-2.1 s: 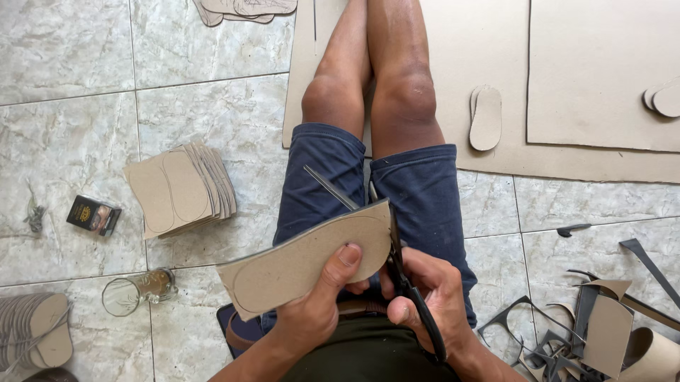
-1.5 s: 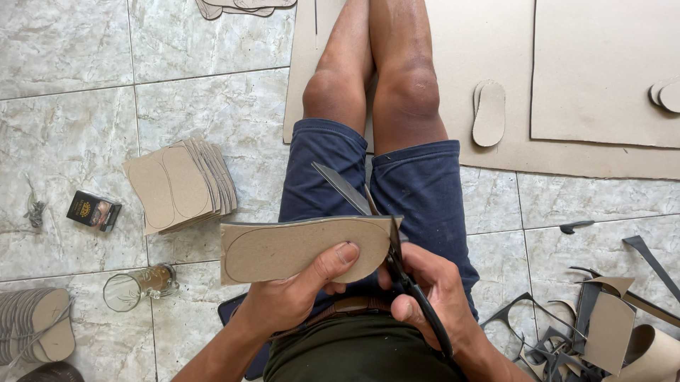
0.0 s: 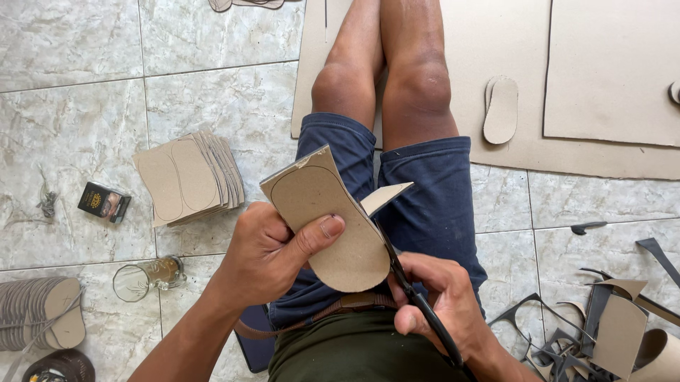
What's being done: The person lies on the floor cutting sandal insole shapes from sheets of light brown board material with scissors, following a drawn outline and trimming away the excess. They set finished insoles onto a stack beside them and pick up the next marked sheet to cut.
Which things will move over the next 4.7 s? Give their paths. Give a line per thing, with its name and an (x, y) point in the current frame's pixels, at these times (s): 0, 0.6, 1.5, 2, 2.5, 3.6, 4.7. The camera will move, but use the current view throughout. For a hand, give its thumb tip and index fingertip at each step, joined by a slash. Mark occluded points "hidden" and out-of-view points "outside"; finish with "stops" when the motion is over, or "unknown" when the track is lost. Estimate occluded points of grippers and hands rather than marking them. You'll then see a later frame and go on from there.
black-handled scissors: (397, 266) (403, 280) (417, 280) (417, 281) (415, 292) (399, 277) (404, 264)
light brown board insole: (327, 221) (342, 237) (376, 272) (375, 271) (380, 297) (338, 314) (316, 257)
left hand: (333, 225)/(344, 224) (349, 239)/(358, 242) (360, 243)/(374, 242) (358, 236)/(371, 232) (365, 252)/(382, 246) (361, 271)/(374, 279) (350, 247)/(363, 256)
right hand: (405, 323)/(394, 295) (386, 306)/(391, 297) (389, 305)/(388, 280) (386, 306)/(400, 293) (381, 311)/(389, 291) (385, 314)/(377, 286) (398, 305)/(385, 271)

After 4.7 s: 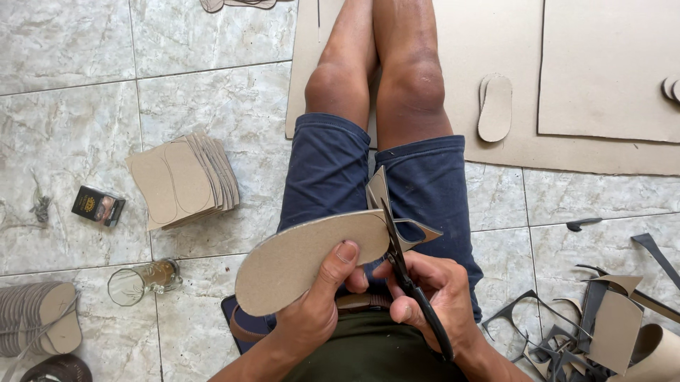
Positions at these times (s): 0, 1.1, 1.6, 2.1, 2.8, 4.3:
black-handled scissors: (399, 263) (393, 268) (396, 282) (438, 259) (412, 262) (611, 229)
light brown board insole: (311, 258) (300, 236) (298, 233) (370, 265) (367, 251) (602, 163)
light brown board insole with drawn outline: (377, 191) (381, 203) (381, 207) (382, 184) (382, 184) (337, 204)
left hand: (345, 248)/(358, 256) (338, 254)/(345, 251) (335, 258)/(334, 259) (356, 245)/(341, 199) (350, 240)/(363, 217) (349, 215)/(356, 197)
right hand: (393, 305)/(381, 270) (397, 322)/(375, 278) (397, 336)/(390, 300) (393, 294)/(396, 269) (382, 274)/(380, 249) (565, 209)/(563, 199)

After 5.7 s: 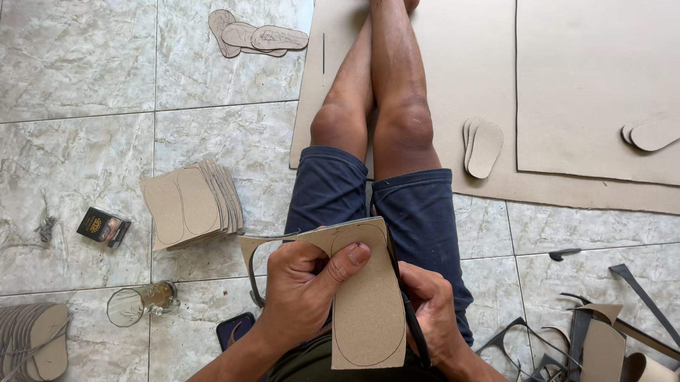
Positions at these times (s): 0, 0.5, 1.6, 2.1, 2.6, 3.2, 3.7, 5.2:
black-handled scissors: (404, 297) (399, 297) (387, 292) (393, 282) (394, 283) (394, 285) (385, 286) (402, 312)
light brown board insole with drawn outline: (367, 297) (359, 310) (313, 315) (303, 264) (304, 261) (307, 258) (297, 237) (341, 259)
left hand: (359, 252)/(370, 249) (358, 265)/(370, 268) (349, 281)/(348, 291) (360, 255)/(371, 256) (345, 256)/(352, 256) (344, 262)/(348, 266) (339, 263)/(334, 270) (352, 268)/(363, 270)
right hand: (370, 301)/(370, 279) (376, 311)/(375, 296) (378, 331)/(378, 312) (385, 316)/(368, 280) (388, 320)/(371, 283) (401, 325)/(373, 284) (390, 331)/(366, 297) (377, 324)/(374, 305)

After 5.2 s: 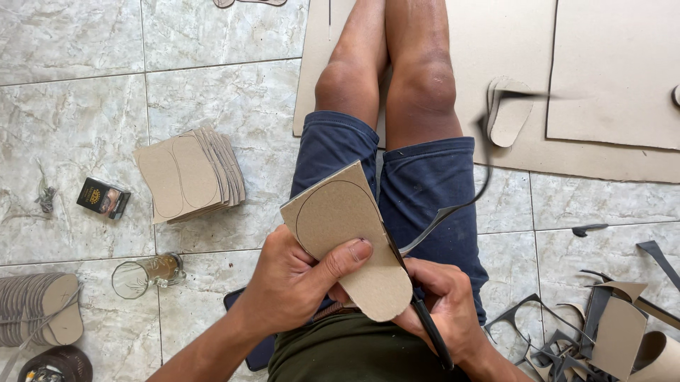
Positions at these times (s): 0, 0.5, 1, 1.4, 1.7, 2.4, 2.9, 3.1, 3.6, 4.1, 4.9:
black-handled scissors: (412, 292) (422, 294) (411, 290) (404, 283) (403, 280) (410, 261) (404, 266) (402, 268) (403, 276) (397, 268) (394, 281)
light brown board insole with drawn outline: (348, 241) (365, 263) (365, 283) (362, 296) (360, 303) (333, 243) (319, 260) (311, 259) (310, 257) (299, 249) (301, 253)
thin wavy grey offcut strip: hidden hidden hidden hidden hidden (432, 177) (386, 191) stops
left hand: (361, 249)/(372, 250) (360, 249)/(374, 252) (362, 254)/(379, 257) (362, 261)/(376, 269) (364, 272)/(383, 270) (384, 261)/(378, 233) (354, 247)/(372, 249) (351, 250)/(362, 252) (348, 252)/(361, 254) (341, 251)/(353, 251) (338, 273)/(342, 271)
right hand: (386, 304)/(383, 283) (390, 300)/(393, 285) (384, 300)/(387, 294) (387, 300)/(383, 289) (389, 305)/(388, 291) (398, 299)/(391, 275) (406, 309)/(383, 272) (395, 310)/(383, 263) (402, 322)/(381, 280) (398, 325)/(379, 289) (409, 340)/(383, 303)

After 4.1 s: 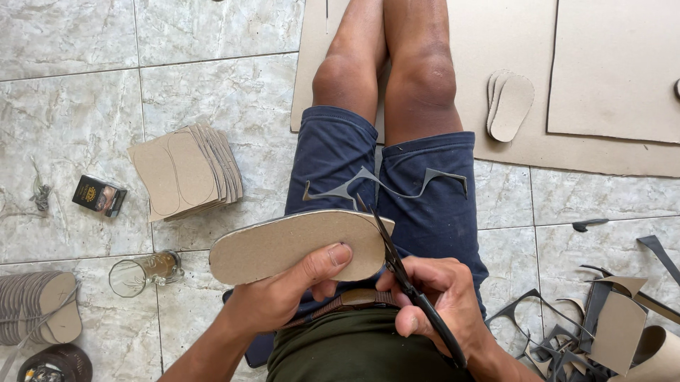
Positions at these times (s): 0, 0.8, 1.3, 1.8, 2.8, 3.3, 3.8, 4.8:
black-handled scissors: (396, 265) (393, 278) (404, 289) (430, 267) (438, 227) (422, 243) (433, 243) (433, 250)
light brown board insole with drawn outline: (297, 246) (299, 251) (301, 245) (308, 246) (367, 215) (376, 243) (361, 268) (351, 266)
left hand: (339, 249)/(352, 248) (337, 270)/(341, 269) (329, 267)/(329, 265) (340, 267)/(341, 263) (350, 233)/(367, 183) (362, 239)/(368, 209) (349, 259)/(357, 236) (342, 253)/(352, 232)
right hand: (397, 323)/(379, 285) (408, 337)/(383, 299) (403, 344)/(410, 315) (408, 300)/(416, 294) (411, 253)/(404, 241) (415, 276)/(404, 258) (412, 294)/(449, 224) (408, 302)/(446, 251)

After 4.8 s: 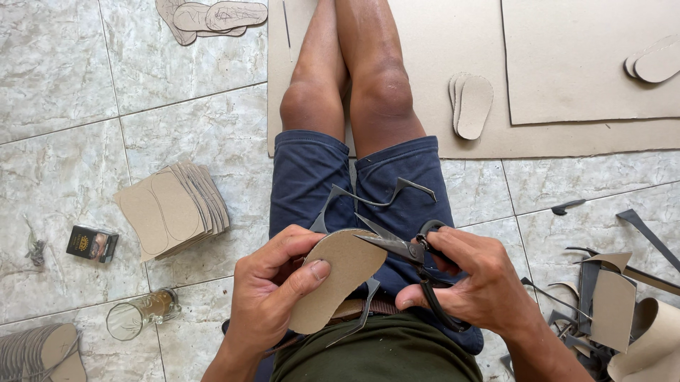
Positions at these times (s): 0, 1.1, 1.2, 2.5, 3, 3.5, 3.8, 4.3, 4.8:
black-handled scissors: (414, 253) (427, 238) (433, 240) (430, 242) (425, 252) (419, 253) (428, 262) (656, 174) (458, 192)
light brown board insole with drawn outline: (336, 279) (364, 249) (361, 253) (330, 241) (351, 261) (343, 284) (341, 285) (520, 133) (475, 101)
thin wavy grey offcut strip: (374, 203) (374, 203) (374, 203) (374, 203) (374, 203) (374, 203) (374, 203) (374, 203) (378, 187)
left hand: (325, 268)/(333, 246) (357, 259)/(363, 244) (354, 262)/(362, 246) (332, 257)/(343, 214) (342, 259)/(346, 232) (334, 281)/(344, 258) (332, 279)/(342, 260) (327, 241)/(330, 206) (346, 201)/(338, 198)
right hand: (397, 307)/(428, 252) (426, 274)/(413, 252) (428, 285)/(420, 249) (419, 282)/(418, 262) (410, 291)/(413, 254) (405, 304)/(435, 238) (419, 312)/(434, 260) (578, 173)/(566, 173) (439, 185)/(433, 192)

